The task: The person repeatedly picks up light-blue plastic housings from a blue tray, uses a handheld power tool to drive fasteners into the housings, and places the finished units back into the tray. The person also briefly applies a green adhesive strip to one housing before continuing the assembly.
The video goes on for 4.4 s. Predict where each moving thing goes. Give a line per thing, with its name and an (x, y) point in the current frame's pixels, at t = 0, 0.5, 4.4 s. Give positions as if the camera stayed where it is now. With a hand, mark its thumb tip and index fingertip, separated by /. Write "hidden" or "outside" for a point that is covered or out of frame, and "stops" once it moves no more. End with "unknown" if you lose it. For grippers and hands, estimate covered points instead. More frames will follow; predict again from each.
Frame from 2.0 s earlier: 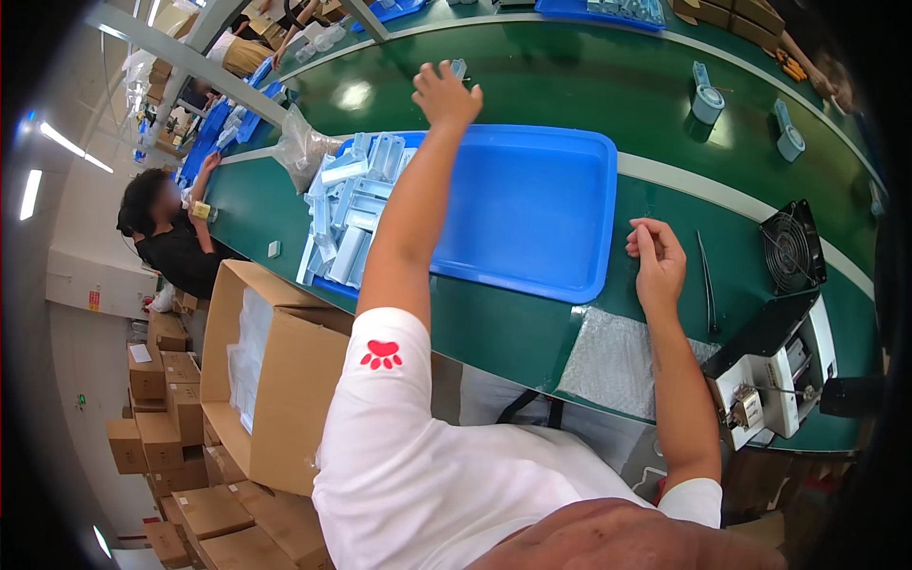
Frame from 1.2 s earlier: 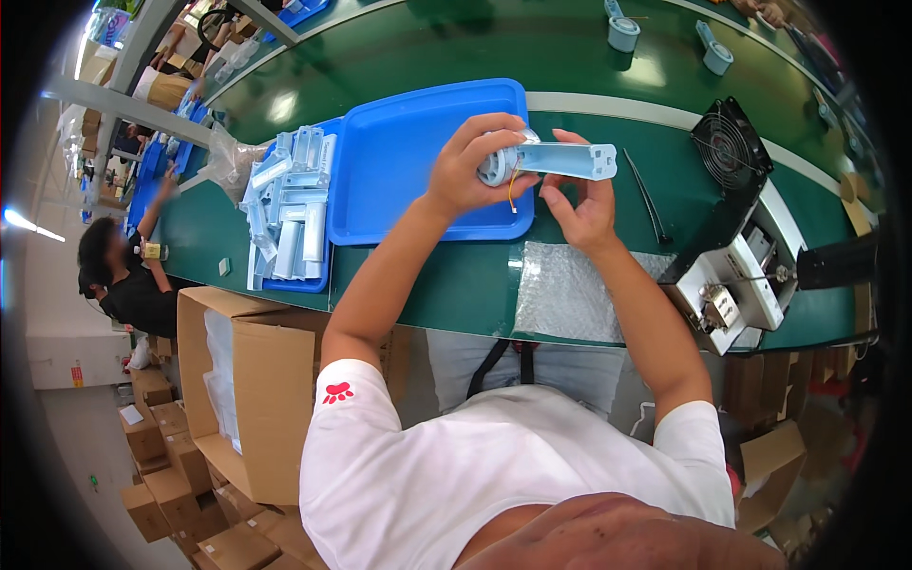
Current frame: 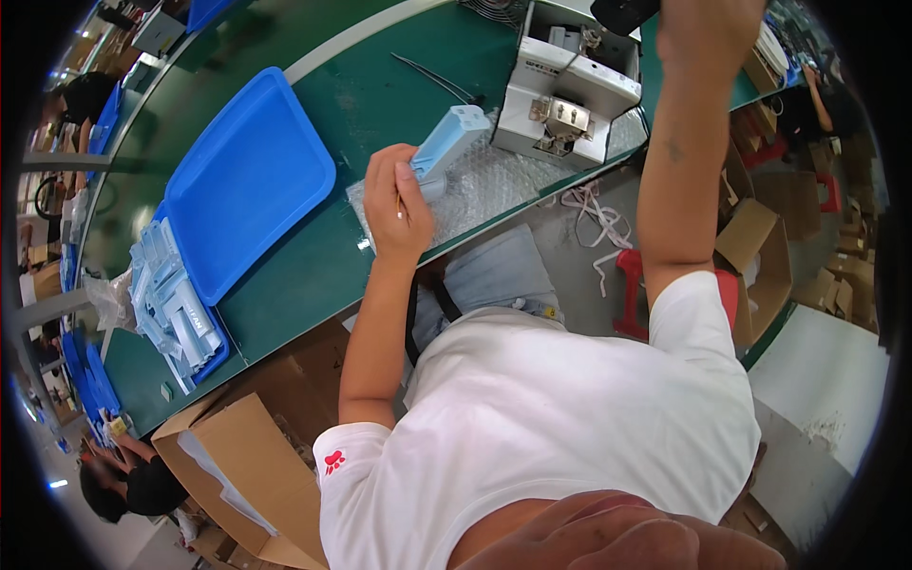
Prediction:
black electric screwdriver: (627, 13) (598, 51) (543, 65)

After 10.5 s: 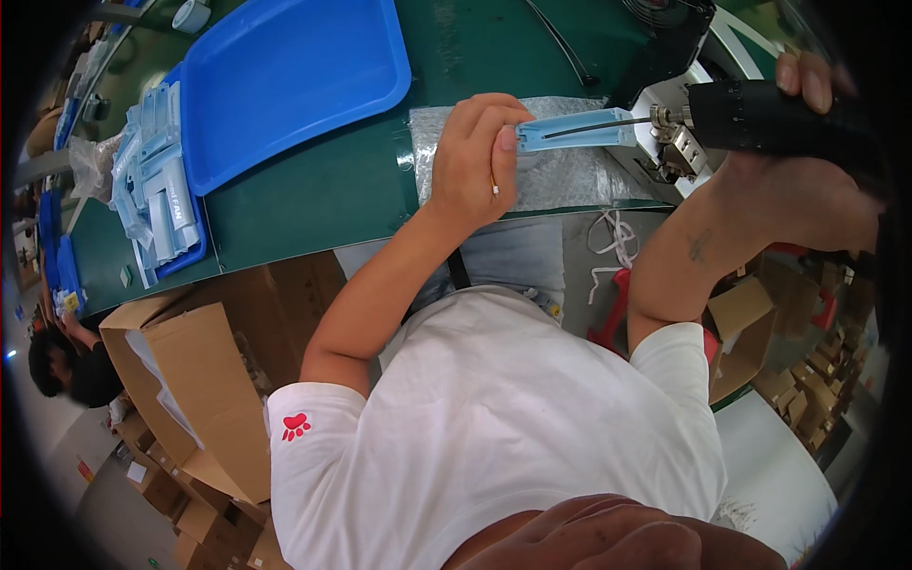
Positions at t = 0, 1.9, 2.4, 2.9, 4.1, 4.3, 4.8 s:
light-blue plastic fan housing: (570, 131) (487, 74) (495, 82) (511, 76) (489, 90) (338, 23) (109, 263)
black electric screwdriver: (764, 118) (840, 280) (724, 289) hidden hidden hidden hidden
left hand: (503, 126)/(523, 120) (442, 85)/(464, 86) (439, 92)/(464, 90) (452, 95)/(471, 96) (462, 118)/(462, 103) (309, 63)/(309, 53) (105, 270)/(118, 263)

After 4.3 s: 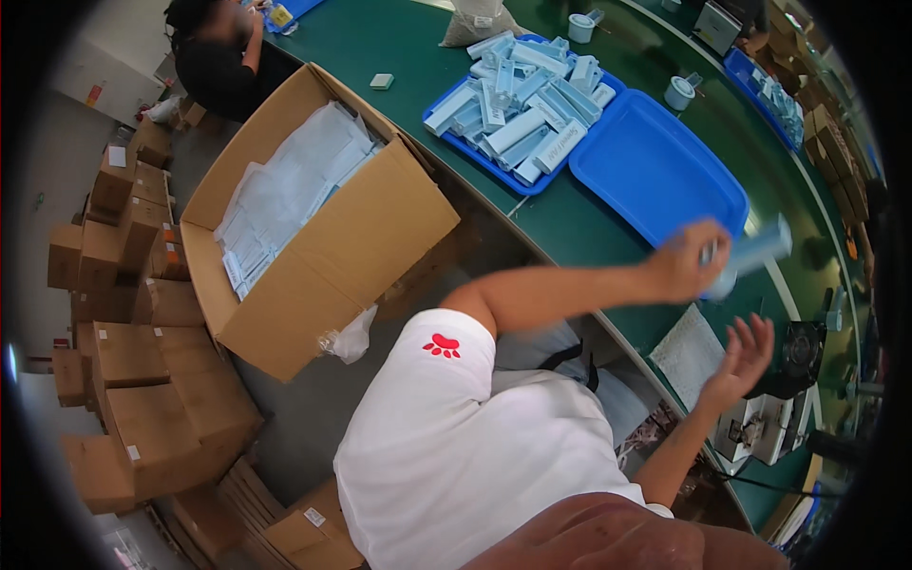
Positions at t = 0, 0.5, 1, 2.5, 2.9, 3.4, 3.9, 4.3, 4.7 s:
light-blue plastic fan housing: (744, 256) (373, 53) (365, 65) (713, 333) (703, 373) (702, 338) (708, 356) (713, 358) (720, 360)
green and white buffing block: (380, 81) hidden hidden (687, 365) (668, 379) (640, 373) (636, 368) (664, 369) (670, 381)
left hand: (718, 247)/(718, 240) (368, 51)/(374, 63) (362, 62)/(363, 72) (697, 341)/(704, 327) (691, 362)/(708, 350) (699, 360)/(706, 333) (702, 379)/(702, 350) (710, 350)/(698, 350) (715, 351)/(702, 349)
right hand: (739, 339)/(765, 321) (632, 318)/(642, 293) (628, 314)/(640, 288) (712, 393)/(724, 379) (707, 399)/(712, 378) (692, 396)/(709, 381) (684, 388)/(704, 376) (691, 382)/(710, 372) (697, 383)/(711, 374)

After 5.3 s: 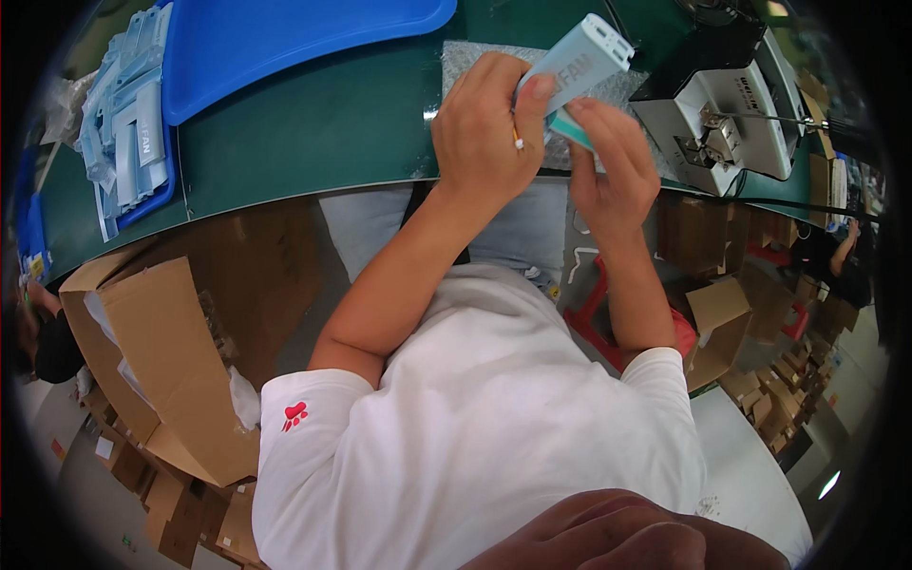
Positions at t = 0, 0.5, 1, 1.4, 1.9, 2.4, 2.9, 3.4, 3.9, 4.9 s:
light-blue plastic fan housing: (574, 71) (566, 78) (551, 84) (558, 78) (554, 81) (547, 83) (547, 86) (550, 80) (542, 88) (504, 119)
green and white buffing block: (570, 134) (569, 137) (578, 137) (556, 138) (561, 137) (620, 116) (553, 153) (567, 136) (606, 124) (615, 128)
left hand: (538, 75)/(529, 82) (544, 83)/(527, 90) (526, 90)/(521, 93) (529, 89)/(521, 91) (525, 91)/(520, 92) (515, 91)/(517, 96) (519, 93)/(524, 90) (522, 93)/(522, 90) (517, 94)/(521, 86) (491, 114)/(513, 97)

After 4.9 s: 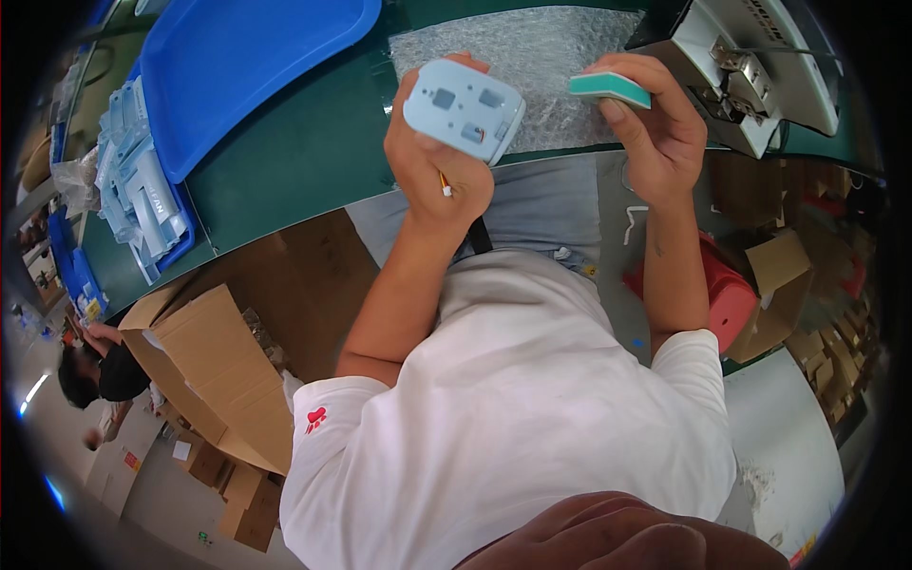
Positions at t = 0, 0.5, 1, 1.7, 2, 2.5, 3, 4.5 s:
light-blue plastic fan housing: (465, 111) (478, 148) (503, 94) (493, 69) (494, 57) (488, 56) (485, 49) (436, 90)
green and white buffing block: (610, 90) (596, 101) (568, 106) (552, 96) (553, 75) (547, 81) (539, 78) (487, 52)
left hand: (437, 115)/(477, 80) (519, 137)/(484, 87) (449, 106)/(487, 81) (445, 86)/(484, 67) (451, 80)/(480, 61) (450, 76)/(477, 62) (451, 72)/(474, 61) (351, 37)/(479, 81)
right hand: (595, 106)/(602, 73) (579, 126)/(585, 88) (525, 112)/(535, 89) (514, 104)/(526, 86) (531, 73)/(549, 55) (514, 97)/(525, 72) (515, 103)/(522, 68) (472, 83)/(423, 26)

